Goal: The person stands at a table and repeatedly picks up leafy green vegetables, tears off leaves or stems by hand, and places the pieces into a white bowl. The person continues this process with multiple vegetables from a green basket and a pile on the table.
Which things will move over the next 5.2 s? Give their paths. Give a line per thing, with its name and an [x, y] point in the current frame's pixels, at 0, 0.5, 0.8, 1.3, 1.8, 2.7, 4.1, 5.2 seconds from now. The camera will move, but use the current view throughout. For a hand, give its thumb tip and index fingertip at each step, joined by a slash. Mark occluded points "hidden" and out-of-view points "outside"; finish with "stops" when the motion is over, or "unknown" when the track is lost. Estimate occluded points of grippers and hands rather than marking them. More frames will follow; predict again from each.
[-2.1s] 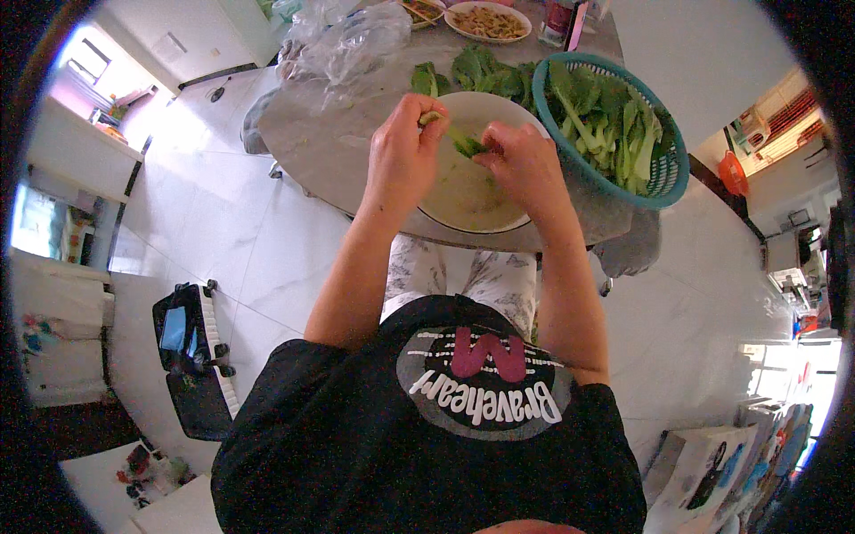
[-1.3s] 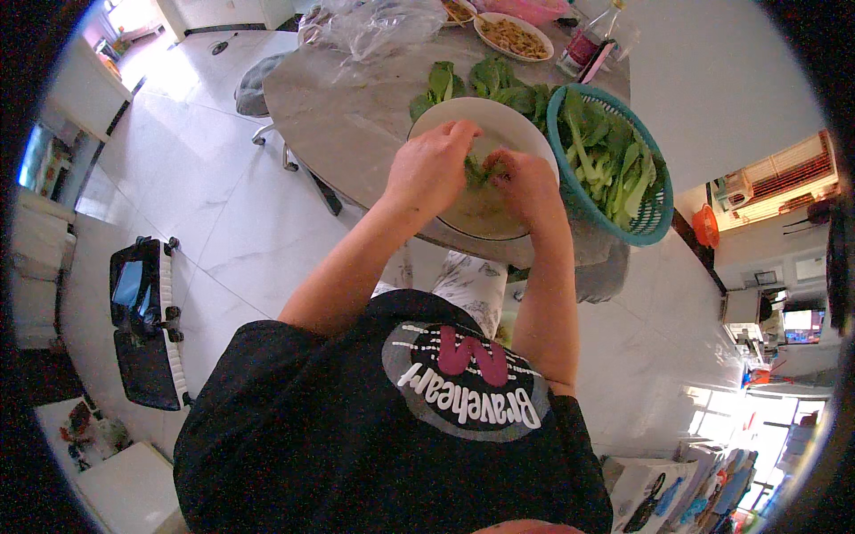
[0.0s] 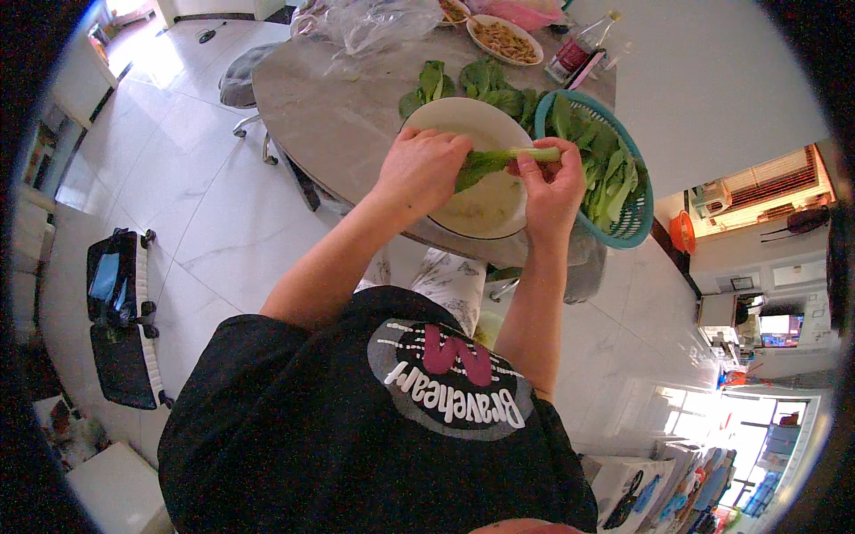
green leaf with thick pale stalk: [494, 160] [464, 184] [480, 162] [504, 154] [518, 146] [586, 136] hidden hidden
green leaf with slender stalk: hidden hidden hidden hidden hidden hidden [425, 79] [432, 54]
left hand: [451, 166]/[459, 153] [442, 170]/[443, 164] [454, 167]/[454, 153] [461, 169]/[463, 136] [464, 169]/[464, 121] [462, 147]/[457, 129] [409, 98]/[403, 90] [399, 65]/[401, 68]
right hand: [517, 154]/[531, 145] [490, 179]/[489, 176] [502, 163]/[513, 161] [554, 164]/[559, 159] [565, 172]/[569, 168] [579, 167]/[587, 159] [477, 182]/[480, 182] [477, 181]/[480, 181]

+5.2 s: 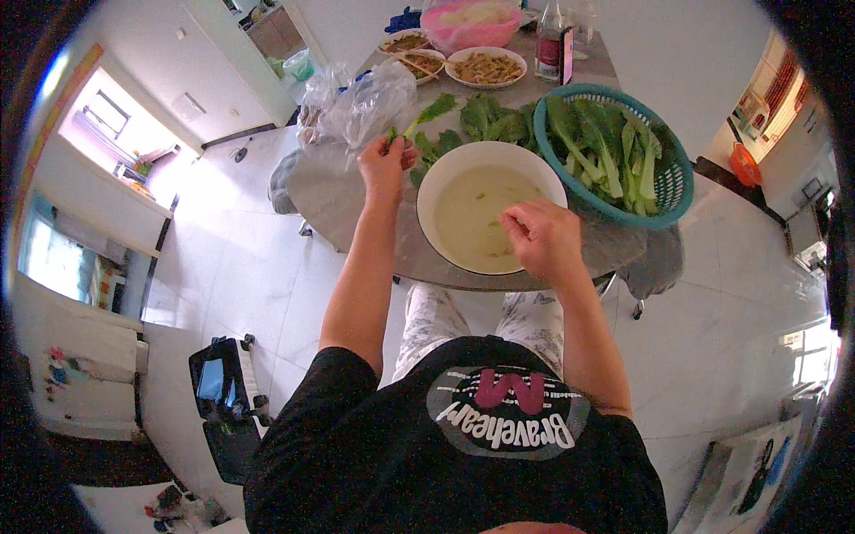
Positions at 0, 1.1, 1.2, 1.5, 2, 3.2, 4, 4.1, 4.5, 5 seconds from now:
green leaf with slender stalk: [425, 116] [469, 199] [468, 204] [483, 205] [486, 192] [481, 210] [478, 185] [478, 198] [477, 192] [472, 173]
left hand: [402, 139]/[406, 139] [419, 159]/[416, 140] [418, 159]/[415, 138] [472, 205]/[484, 190] [476, 201]/[468, 192] [457, 211]/[457, 204] [454, 183]/[449, 172] [456, 184]/[451, 171] [469, 200]/[463, 181] [466, 182]/[459, 168]
right hand: [503, 221]/[508, 219] [509, 211]/[507, 208] [510, 213]/[508, 212] [501, 206]/[495, 198] [506, 170]/[505, 163] [506, 206]/[505, 201] [519, 168]/[515, 170] [512, 178]/[513, 183] [503, 187]/[499, 175] [522, 183]/[517, 169]

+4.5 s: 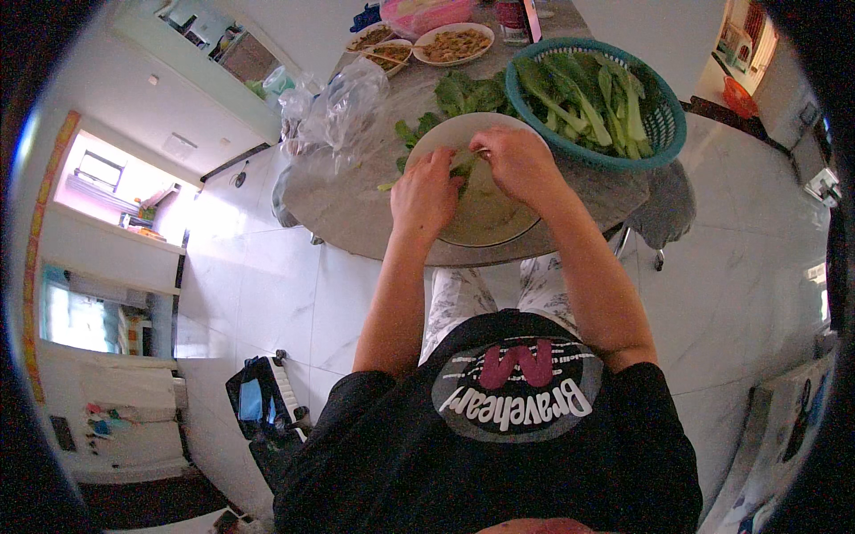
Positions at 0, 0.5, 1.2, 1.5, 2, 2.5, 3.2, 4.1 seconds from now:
green leaf with slender stalk: [462, 168] [451, 150] [481, 118] [544, 62] [556, 85] hidden hidden hidden
small bok choy leaf cluster: hidden hidden hidden hidden [422, 136] [431, 125] [406, 92] [468, 164]
left hand: [455, 178]/[446, 160] [447, 161]/[438, 148] [445, 154]/[425, 141] [402, 146]/[402, 145] [411, 152]/[398, 149] [442, 135]/[422, 130] [405, 114]/[411, 116] [446, 147]/[447, 131]
right hand: [487, 158]/[480, 147] [503, 149]/[495, 137] [534, 130]/[535, 120] [585, 101]/[591, 90] [568, 98]/[590, 94] [575, 103]/[589, 97] [505, 118]/[507, 108] [512, 169]/[517, 166]

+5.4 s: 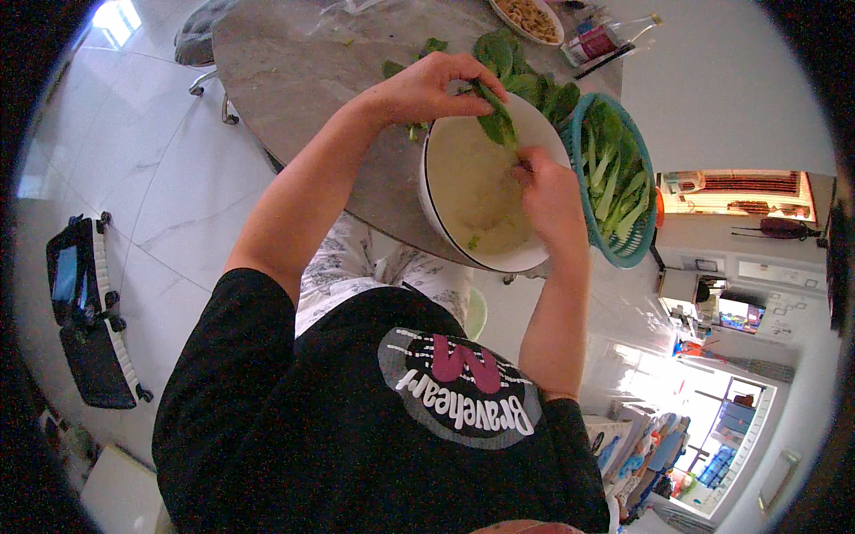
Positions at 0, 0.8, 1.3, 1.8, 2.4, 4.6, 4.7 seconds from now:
small bok choy leaf cluster: [497, 123] [508, 132] [563, 100] [567, 97] [630, 172] hidden hidden
small green vegetable sprig: [415, 129] [415, 129] hidden hidden hidden [383, 100] [377, 100]
left hand: [486, 114]/[497, 98] [482, 73]/[482, 85] [547, 100]/[513, 80] [549, 125]/[531, 115] [496, 141]/[496, 133] [345, 85]/[366, 80] [343, 99]/[363, 95]
right hand: [522, 167]/[522, 159] [538, 177]/[540, 177] [538, 153]/[540, 150] [530, 150]/[531, 145] [626, 168]/[617, 169] [551, 183]/[538, 187] [549, 188]/[536, 187]

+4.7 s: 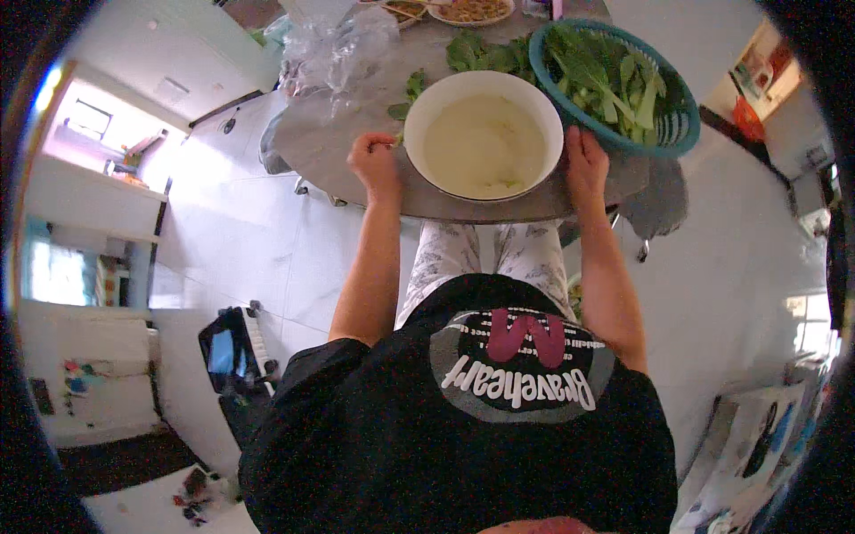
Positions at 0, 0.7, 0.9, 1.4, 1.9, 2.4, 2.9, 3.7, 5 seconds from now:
small green vegetable sprig: [399, 136] [414, 124] [417, 124] [388, 126] stops
large green leaf with long stalk: hidden hidden hidden [462, 57] [473, 59] [442, 62] [398, 31] [481, 77] [449, 132]
left hand: [376, 147]/[387, 138] [404, 139]/[401, 126] [411, 140]/[407, 123] [435, 110]/[435, 97] [477, 106]/[476, 94] [421, 91]/[418, 76] [357, 74]/[349, 67] [479, 147]/[469, 149] [483, 170]/[483, 169]
right hand: [570, 131]/[565, 138] [579, 127]/[572, 134] [582, 131]/[574, 139] [588, 146]/[581, 157] [583, 148]/[575, 160] [573, 149]/[570, 163] [579, 156]/[576, 164] [508, 126]/[511, 118] [534, 157]/[529, 158]

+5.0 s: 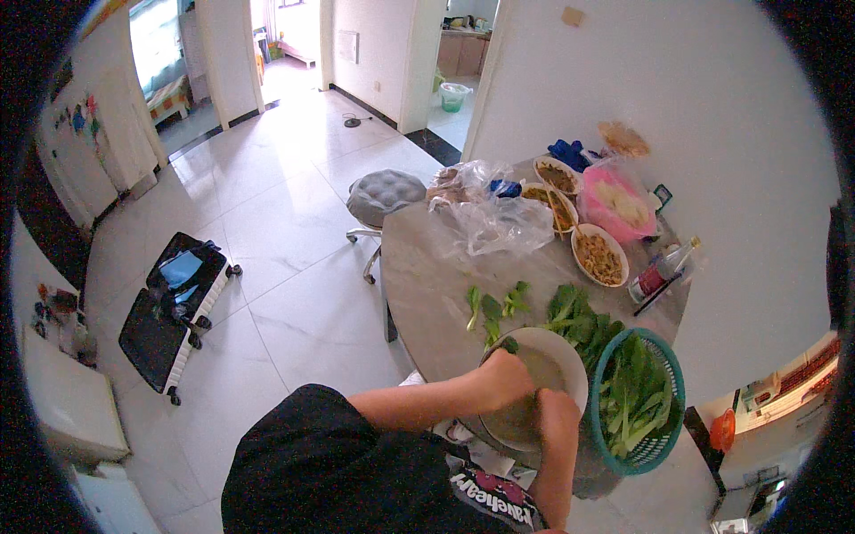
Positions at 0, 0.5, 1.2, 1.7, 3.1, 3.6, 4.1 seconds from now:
large green leaf with long stalk: [509, 350] [544, 383] [514, 394] [511, 404] [545, 363] [556, 366] [569, 360]
left hand: [505, 392]/[505, 391] [516, 386]/[523, 378] [508, 368]/[509, 364] [506, 374]/[508, 369] [526, 360]/[525, 351] [514, 358]/[528, 347] [527, 359]/[539, 334]
right hand: [544, 407]/[540, 404] [577, 374]/[578, 375] [553, 376]/[558, 370] [552, 382]/[553, 370] [592, 381]/[597, 369] [602, 394]/[610, 384] [615, 404]/[619, 389]

